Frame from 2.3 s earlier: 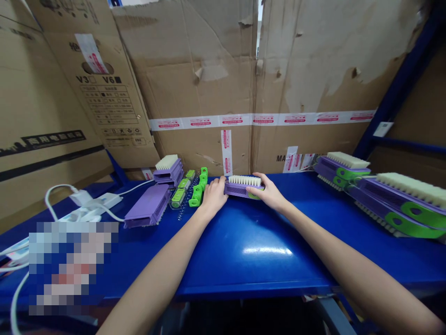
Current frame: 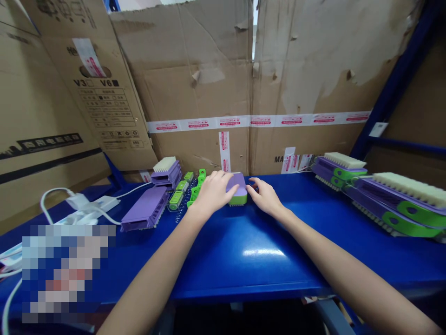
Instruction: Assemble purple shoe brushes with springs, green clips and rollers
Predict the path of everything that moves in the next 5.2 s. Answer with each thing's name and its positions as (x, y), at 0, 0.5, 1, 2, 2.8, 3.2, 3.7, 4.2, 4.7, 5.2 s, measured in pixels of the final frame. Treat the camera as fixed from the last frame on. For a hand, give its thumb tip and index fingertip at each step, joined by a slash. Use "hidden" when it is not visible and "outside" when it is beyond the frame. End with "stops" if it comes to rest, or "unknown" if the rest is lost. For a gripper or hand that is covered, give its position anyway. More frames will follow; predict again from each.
purple shoe brush with green end: (236, 188) (234, 188) (233, 190) (221, 191) (143, 200) (149, 213) (148, 213) (148, 213) (146, 214) (142, 214)
purple shoe brush body: (146, 208) (146, 208) (195, 195) (268, 176) (265, 178) (263, 179) (262, 178) (261, 180) (260, 180) (253, 183)
left hand: (237, 186)/(233, 178) (166, 188)/(154, 181) unknown
right hand: (247, 186)/(247, 180) (239, 193)/(238, 182) (233, 202)/(233, 186) (270, 168)/(267, 170) (266, 172)/(267, 172) (264, 173)/(265, 173) (264, 174)/(265, 173) (262, 175)/(264, 174) (261, 175)/(262, 175) (253, 178)/(262, 169)

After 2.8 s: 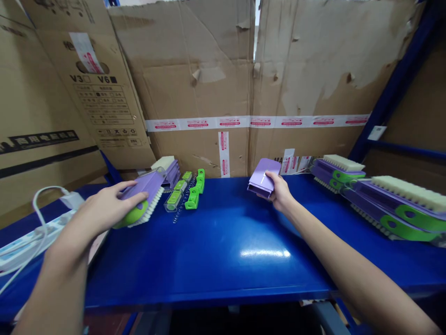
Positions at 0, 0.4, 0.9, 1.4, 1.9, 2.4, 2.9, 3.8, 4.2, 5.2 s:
purple shoe brush with green end: (140, 199) (146, 212) (145, 213) (145, 213) (143, 214) (139, 213) stops
purple shoe brush body: (264, 179) (262, 180) (262, 179) (261, 181) (259, 181) (252, 184) (247, 176) (237, 193) stops
green U-shaped end clip: (192, 198) (192, 198) (192, 198) (192, 198) (192, 198) (192, 198) (192, 198) (192, 198) (192, 198) (206, 193)
left hand: (147, 189)/(135, 183) (151, 203)/(142, 197) (154, 206)/(143, 197) (154, 207)/(141, 198) (156, 195)/(139, 190) (234, 181)/(226, 166) (246, 195)/(236, 168) (227, 182)/(226, 184) (210, 180)/(205, 181) (210, 203)/(206, 195)
right hand: (265, 173)/(266, 173) (264, 174)/(265, 174) (263, 174)/(264, 174) (262, 175)/(263, 175) (260, 176)/(262, 175) (252, 179)/(261, 169) (253, 174)/(264, 167) (244, 190)/(244, 179) (240, 199)/(240, 183) (242, 196)/(243, 179)

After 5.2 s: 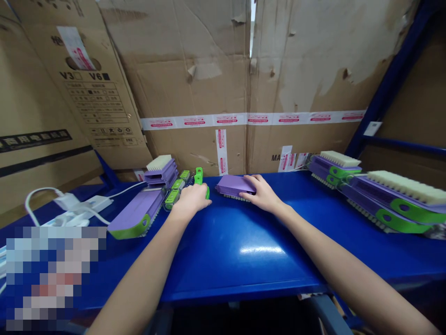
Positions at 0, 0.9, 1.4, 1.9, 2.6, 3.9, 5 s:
purple shoe brush body: (236, 188) (235, 189) (234, 190) (233, 191) (229, 190) (222, 189) (223, 189)
green U-shaped end clip: (205, 192) (241, 180) (253, 194) (252, 204) (248, 192) (244, 184) (242, 187)
left hand: (209, 201)/(205, 194) (241, 188)/(240, 179) (244, 207)/(242, 184) (244, 211)/(235, 181) (246, 204)/(233, 178) (234, 198)/(231, 179) (237, 198)/(232, 178)
right hand: (240, 194)/(242, 177) (246, 176)/(243, 168) (258, 172)/(254, 173) (250, 176)/(247, 177) (246, 179)/(246, 178) (245, 183)/(245, 173) (243, 186)/(243, 173)

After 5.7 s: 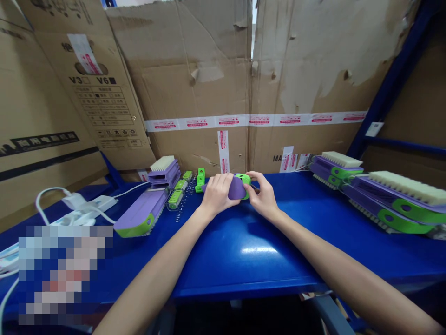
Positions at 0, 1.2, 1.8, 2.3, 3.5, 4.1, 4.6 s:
purple shoe brush body: (227, 189) (227, 189) (230, 185) (231, 188) (235, 191) (235, 188) (239, 194)
green U-shaped end clip: (245, 184) (244, 184) (240, 173) (238, 172) (247, 179) (248, 178) hidden
left hand: (237, 195)/(235, 177) (237, 197)/(236, 176) (242, 187)/(229, 171) (241, 182)/(224, 164) (247, 192)/(237, 170) (234, 192)/(226, 178) (228, 178)/(229, 191)
right hand: (245, 185)/(246, 175) (244, 182)/(247, 173) (248, 174)/(247, 166) (243, 179)/(245, 167) (247, 182)/(246, 164) (251, 175)/(250, 177) (253, 176)/(249, 182)

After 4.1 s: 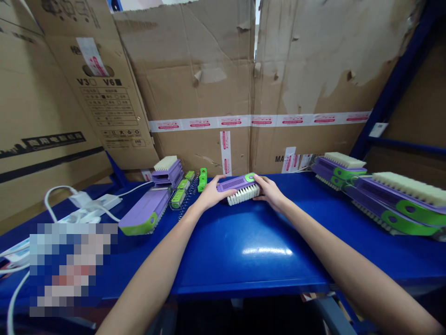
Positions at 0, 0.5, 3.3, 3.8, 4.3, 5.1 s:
purple shoe brush body: (238, 188) (241, 194) (239, 199) (238, 199) (238, 199) (248, 188)
green U-shaped end clip: (250, 178) hidden (256, 200) (256, 200) (256, 200) hidden
small flat green clip plate: (178, 195) (178, 195) hidden hidden hidden (224, 177)
left hand: (236, 192)/(228, 178) (230, 177)/(231, 191) (182, 199)/(181, 190) (182, 199)/(179, 192) (176, 196)/(179, 188) (218, 181)/(219, 181)
right hand: (254, 174)/(252, 177) (256, 176)/(251, 182) (254, 181)/(252, 178) (254, 182)/(251, 178) (253, 182)/(250, 177) (249, 186)/(252, 176)

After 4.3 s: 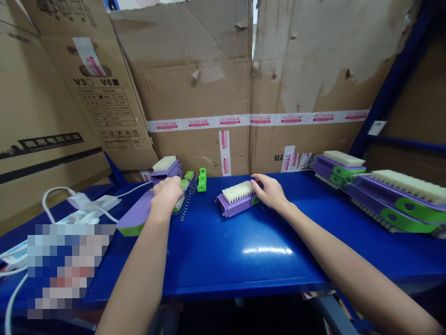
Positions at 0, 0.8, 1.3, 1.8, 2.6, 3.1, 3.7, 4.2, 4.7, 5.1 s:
purple shoe brush body: (238, 198) (247, 188) (252, 185) (254, 182) stops
small flat green clip plate: hidden (223, 176) (239, 185) (244, 188) (243, 192) (243, 192) (244, 191) (242, 192) (240, 204) (241, 205)
metal coil spring: (185, 209) (185, 209) (185, 209) (185, 209) hidden hidden hidden hidden (236, 190) (239, 182)
left hand: (175, 196)/(178, 188) (217, 180)/(218, 181) (235, 188)/(234, 188) (237, 193)/(236, 191) (196, 195)/(200, 197) (189, 187)/(192, 184) (204, 175)/(203, 175) (229, 191)/(231, 189) (227, 194)/(234, 191) (231, 183)/(236, 172)
right hand: (252, 181)/(250, 177) (248, 186)/(251, 176) (241, 188)/(237, 182) (241, 191)/(239, 192) (244, 192)/(243, 195) (244, 193)/(243, 195) (246, 191)/(245, 193) (241, 197)/(240, 185) (238, 202)/(237, 192) (242, 184)/(242, 180)

